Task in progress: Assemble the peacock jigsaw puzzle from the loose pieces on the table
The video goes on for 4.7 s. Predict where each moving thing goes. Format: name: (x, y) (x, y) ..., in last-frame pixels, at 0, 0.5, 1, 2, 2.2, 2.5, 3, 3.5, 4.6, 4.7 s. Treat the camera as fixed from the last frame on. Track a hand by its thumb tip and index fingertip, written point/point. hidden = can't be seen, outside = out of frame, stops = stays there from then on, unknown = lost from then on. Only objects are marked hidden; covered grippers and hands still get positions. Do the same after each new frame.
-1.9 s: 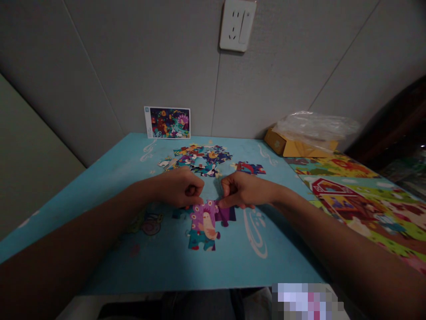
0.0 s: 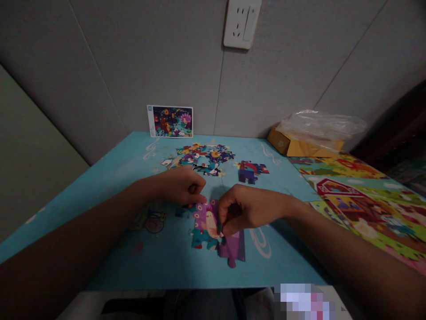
plain dark indigo puzzle piece: (247, 177) (247, 177) (247, 177) (247, 177) (247, 177) (247, 177) (244, 174) (223, 174) (195, 162) (195, 163)
red and teal puzzle piece: (248, 166) (248, 166) (248, 166) (248, 166) (248, 166) (248, 166) hidden hidden (247, 157) (232, 162)
left hand: (203, 201)/(189, 197) (203, 201)/(190, 197) (204, 201)/(192, 198) (201, 203)/(196, 201) (202, 203)/(191, 201) (201, 202)/(190, 201) (203, 199)/(192, 198) (212, 180)/(207, 181) (197, 153)/(192, 155) (210, 171)/(209, 163)
right hand: (225, 240)/(225, 233) (221, 232)/(223, 218) (218, 212)/(228, 205) (223, 236)/(239, 230) (225, 231)/(240, 227) (227, 227)/(240, 225) (239, 181)/(239, 168) (221, 166)/(232, 176) (239, 161)/(243, 160) (225, 162)/(230, 167)

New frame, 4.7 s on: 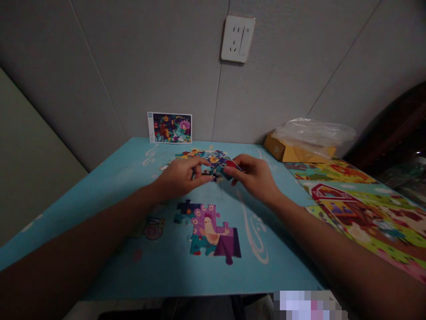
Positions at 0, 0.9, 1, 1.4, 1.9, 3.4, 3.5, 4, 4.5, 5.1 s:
red and teal puzzle piece: (230, 169) (186, 160) (184, 161) hidden hidden hidden hidden hidden hidden hidden
reddish-brown puzzle piece: hidden (246, 169) (246, 169) (245, 168) (223, 168) (184, 153) (183, 154) (183, 157) (182, 158) (179, 156)
purple puzzle piece with orange flower: hidden hidden hidden hidden hidden (246, 171) (241, 169) (233, 161) (232, 163) (229, 165)
left hand: (208, 177)/(207, 169) (187, 163)/(182, 163) (187, 163)/(180, 161) (199, 168)/(200, 167) (209, 176)/(207, 179) (177, 158)/(177, 164) (176, 158)/(177, 165) (174, 158)/(176, 164) (172, 159)/(175, 165) (171, 160)/(173, 162)
right hand: (223, 168)/(228, 173) (245, 173)/(242, 170) (245, 172)/(241, 170) (243, 173)/(242, 165) (224, 178)/(220, 154) (246, 167)/(246, 169) (243, 163)/(244, 170) (240, 164)/(241, 166) (238, 163)/(240, 166) (233, 165)/(236, 168)

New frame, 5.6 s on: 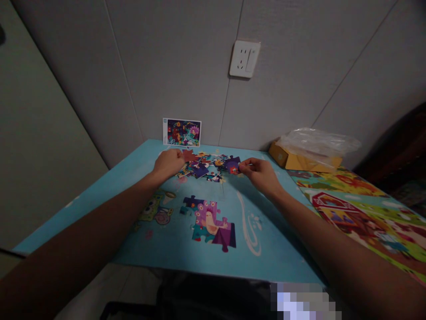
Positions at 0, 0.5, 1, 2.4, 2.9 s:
purple puzzle piece with orange flower: (232, 165) (229, 168) (224, 170) (196, 160) (195, 163)
left hand: (181, 159)/(182, 162) (179, 162)/(180, 166) (186, 162)/(178, 169) (192, 157)/(187, 165) (189, 160)/(184, 169)
right hand: (239, 167)/(239, 169) (234, 169)/(235, 173) (229, 170)/(230, 174) (225, 175)/(225, 185) (224, 178)/(225, 189)

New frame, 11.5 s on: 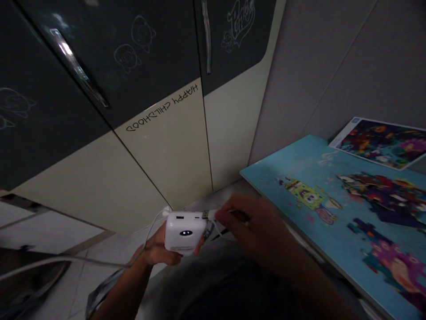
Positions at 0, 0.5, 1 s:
white power bank: (185, 232) (187, 244) (195, 260)
white USB charging cable: (216, 227) (199, 220) (214, 240)
left hand: (179, 267)/(198, 241) (171, 272)/(188, 261) (176, 287)/(183, 273)
right hand: (217, 214)/(224, 226) (208, 226)/(212, 233) (224, 244)/(226, 248)

